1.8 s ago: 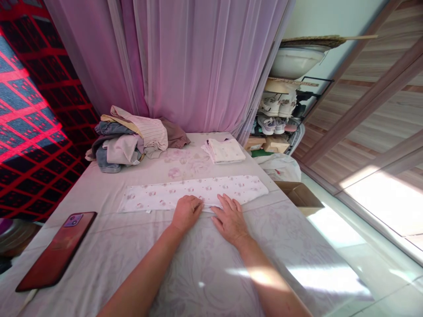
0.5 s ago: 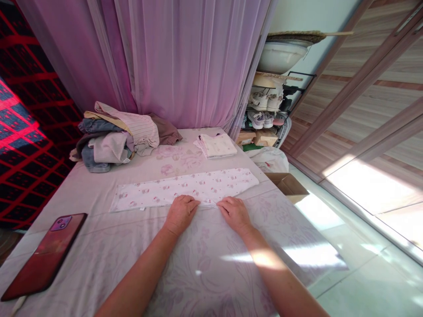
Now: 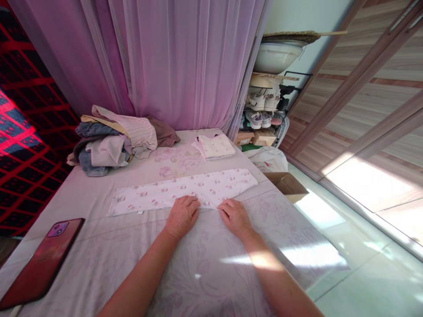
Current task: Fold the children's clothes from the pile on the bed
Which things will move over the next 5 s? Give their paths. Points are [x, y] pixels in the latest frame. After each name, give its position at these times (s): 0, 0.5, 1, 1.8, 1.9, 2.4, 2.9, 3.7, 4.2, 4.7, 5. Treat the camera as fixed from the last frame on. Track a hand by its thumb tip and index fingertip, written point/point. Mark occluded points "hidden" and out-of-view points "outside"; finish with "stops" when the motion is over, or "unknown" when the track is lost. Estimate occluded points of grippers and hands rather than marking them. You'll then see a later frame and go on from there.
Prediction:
white patterned children's pants: [186, 189] [187, 189] [188, 189] [190, 190] [192, 188] stops
left hand: [199, 208]/[202, 205] [220, 214]/[223, 205] [219, 215]/[222, 207] [215, 210]/[218, 200] [205, 207]/[206, 199] [133, 200]/[136, 197] [121, 200]/[114, 204] [119, 201]/[118, 201] [121, 199]/[122, 201] [121, 198]/[121, 197] [122, 196]/[115, 195]

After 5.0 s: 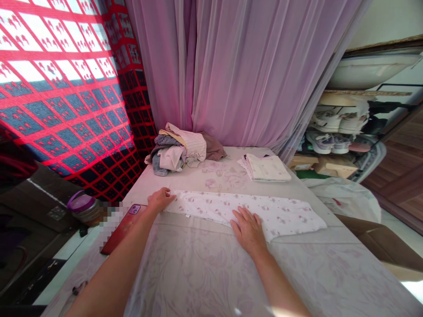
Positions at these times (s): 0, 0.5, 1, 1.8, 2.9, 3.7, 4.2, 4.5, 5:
left hand: [175, 195]/[170, 193] [176, 196]/[170, 199] [171, 197]/[167, 198] [193, 203]/[191, 191] [194, 203]/[190, 190] [195, 203]/[190, 190] [195, 203]/[190, 190] [199, 208]/[201, 203] [218, 218]/[218, 217]
right hand: [234, 220]/[232, 212] [234, 220]/[232, 212] [239, 218]/[238, 211] [262, 208]/[262, 199] [278, 194]/[275, 197] [271, 201]/[272, 193] [268, 216]/[261, 210] [273, 240]/[264, 233] [271, 239]/[266, 238]

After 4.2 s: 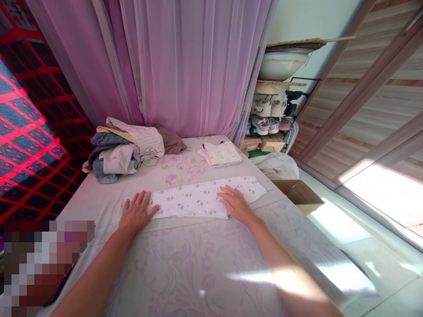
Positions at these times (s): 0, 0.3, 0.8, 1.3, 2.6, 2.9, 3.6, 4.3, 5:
left hand: [155, 205]/[149, 193] [159, 210]/[162, 204] [180, 214]/[181, 213] [182, 216]/[183, 217] [223, 218]/[225, 217] [226, 224]/[228, 214] [213, 215]/[209, 202] [133, 209]/[131, 200] [126, 203]/[124, 201]
right hand: [224, 198]/[219, 194] [230, 218]/[223, 214] [228, 218]/[225, 217] [230, 219]/[226, 219] [262, 187]/[263, 189] [262, 188]/[264, 181] [235, 187]/[236, 178] [190, 210]/[191, 198] [190, 212]/[190, 201]

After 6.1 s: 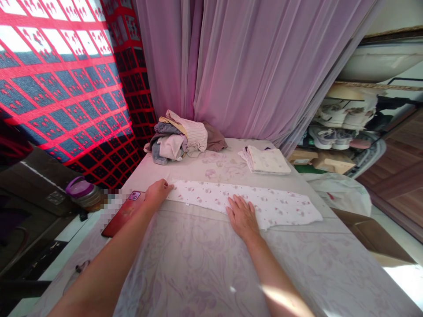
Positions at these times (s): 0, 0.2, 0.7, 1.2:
left hand: [172, 186]/[167, 187] [174, 188]/[167, 190] [169, 184]/[165, 180] [177, 187]/[179, 183]
right hand: [229, 208]/[228, 199] [228, 208]/[228, 199] [218, 200]/[220, 190] [225, 191]/[221, 185]

